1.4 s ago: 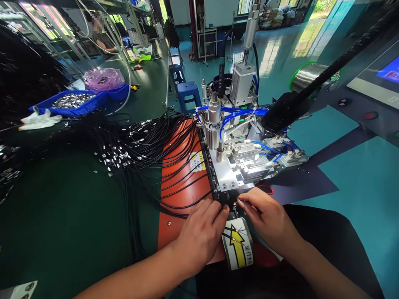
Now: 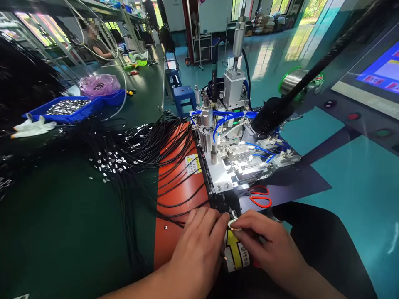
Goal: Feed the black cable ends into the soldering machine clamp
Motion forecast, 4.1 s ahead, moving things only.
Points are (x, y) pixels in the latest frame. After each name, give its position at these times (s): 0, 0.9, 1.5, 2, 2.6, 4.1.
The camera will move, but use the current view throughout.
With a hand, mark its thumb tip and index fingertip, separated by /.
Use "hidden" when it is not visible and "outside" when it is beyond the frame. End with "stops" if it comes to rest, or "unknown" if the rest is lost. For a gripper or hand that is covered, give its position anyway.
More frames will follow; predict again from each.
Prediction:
left hand: (214, 241)/(231, 218) (226, 220)/(229, 217) (226, 221)/(229, 224) (227, 220)/(229, 223) (226, 221)/(229, 225) (226, 220)/(227, 226)
right hand: (237, 232)/(232, 234) (250, 227)/(244, 213) (245, 225)/(239, 210) (245, 225)/(239, 210) (243, 217)/(239, 219) (247, 222)/(238, 212)

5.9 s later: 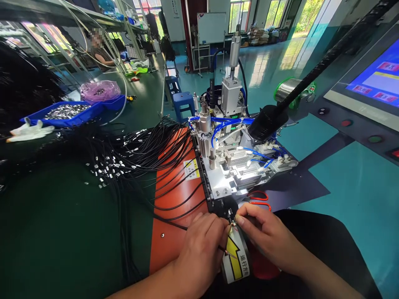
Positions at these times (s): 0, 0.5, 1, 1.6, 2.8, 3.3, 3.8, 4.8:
left hand: (222, 230)/(227, 238) (223, 229)/(227, 235) (222, 230)/(229, 222) (214, 222)/(227, 220) (217, 219)/(224, 218) (217, 221)/(224, 218) stops
right hand: (238, 218)/(240, 229) (239, 215)/(241, 229) (238, 211)/(241, 223) (236, 206)/(238, 219) (236, 207)/(233, 212) (236, 206)/(238, 217) (235, 208)/(234, 217) (238, 218)/(234, 218)

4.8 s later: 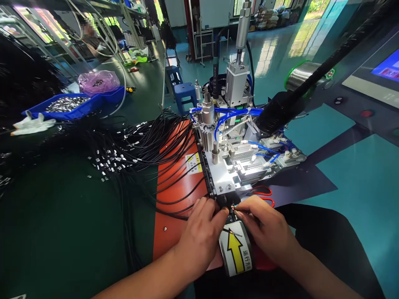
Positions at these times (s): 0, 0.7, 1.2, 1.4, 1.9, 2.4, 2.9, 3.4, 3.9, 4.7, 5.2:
left hand: (221, 218)/(228, 214) (221, 218)/(229, 214) (221, 217)/(228, 214) (221, 217)/(229, 214) (214, 223)/(222, 218) (210, 237)/(221, 208) (227, 220)/(233, 218) (227, 221)/(231, 224) stops
right hand: (242, 213)/(237, 213) (242, 207)/(241, 214) (242, 206)/(235, 208) (241, 204)/(238, 210) (241, 201)/(239, 210) (231, 261)/(223, 268) (245, 220)/(246, 206) (248, 223)/(245, 210) (246, 225)/(241, 211) (249, 226)/(245, 212) (246, 230)/(239, 214)

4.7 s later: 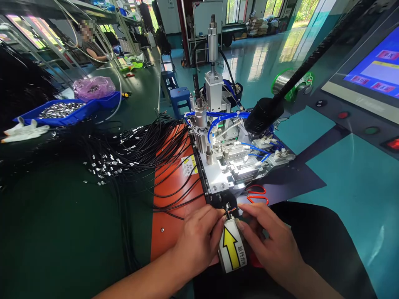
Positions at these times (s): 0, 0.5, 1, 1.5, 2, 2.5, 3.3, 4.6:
left hand: (221, 220)/(224, 223) (221, 220)/(225, 220) (222, 220)/(225, 222) (221, 219)/(225, 221) (221, 218)/(224, 222) (222, 219)/(225, 223) (222, 219)/(226, 222) (222, 216)/(227, 214)
right hand: (242, 223)/(238, 209) (240, 226)/(233, 212) (242, 224)/(236, 210) (243, 228)/(235, 209) (242, 233)/(234, 209) (235, 215)/(234, 217) (238, 216)/(235, 217) (229, 209)/(231, 214)

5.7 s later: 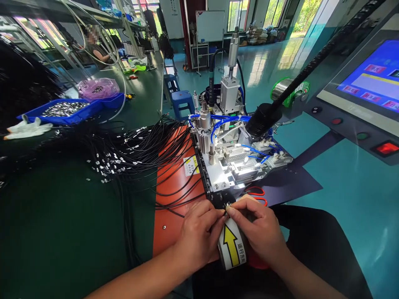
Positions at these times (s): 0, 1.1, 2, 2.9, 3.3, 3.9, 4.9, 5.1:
left hand: (222, 216)/(225, 219) (224, 220)/(228, 223) (225, 218)/(229, 218) (226, 219)/(229, 220) (226, 220)/(229, 221) (226, 220)/(229, 221) (213, 211)/(223, 208) (215, 213)/(224, 208)
right hand: (229, 208)/(230, 215) (228, 210)/(229, 216) (235, 212)/(237, 214) (241, 217)/(237, 212) (240, 216)/(237, 212) (242, 205)/(241, 210) (234, 198)/(237, 211) (234, 198)/(237, 212)

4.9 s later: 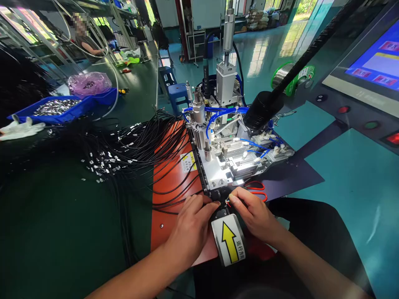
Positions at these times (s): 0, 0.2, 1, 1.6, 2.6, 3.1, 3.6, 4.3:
left hand: (210, 209)/(220, 206) (212, 211)/(221, 206) (212, 208)/(221, 205) (213, 208)/(221, 205) (213, 208)/(221, 206) (214, 207)/(221, 206) (214, 208)/(222, 206) (217, 213)/(229, 203)

